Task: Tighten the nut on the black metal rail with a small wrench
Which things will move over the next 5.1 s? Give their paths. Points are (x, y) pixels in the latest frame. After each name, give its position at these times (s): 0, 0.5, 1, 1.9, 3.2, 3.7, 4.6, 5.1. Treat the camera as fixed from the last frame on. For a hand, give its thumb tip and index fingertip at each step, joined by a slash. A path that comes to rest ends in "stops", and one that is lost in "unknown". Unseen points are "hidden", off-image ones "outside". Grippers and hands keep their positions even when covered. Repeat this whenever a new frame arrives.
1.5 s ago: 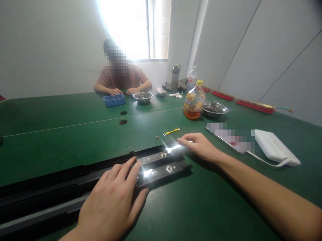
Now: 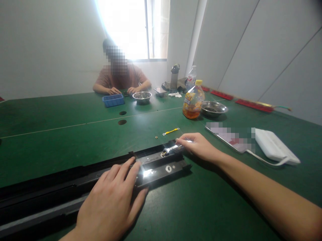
right hand: (175, 140)/(178, 147) (175, 139)/(180, 148) (176, 139)/(181, 147) (175, 148)/(173, 150) stops

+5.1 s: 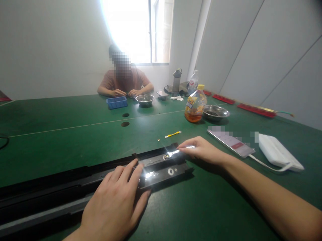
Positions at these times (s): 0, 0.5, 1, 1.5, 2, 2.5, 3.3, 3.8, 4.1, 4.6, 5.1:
right hand: (179, 150)/(177, 151) (178, 150)/(176, 151) (178, 153)/(176, 154) (175, 153)/(175, 156) (173, 153)/(174, 157) (174, 153)/(174, 157) (174, 153)/(173, 155) stops

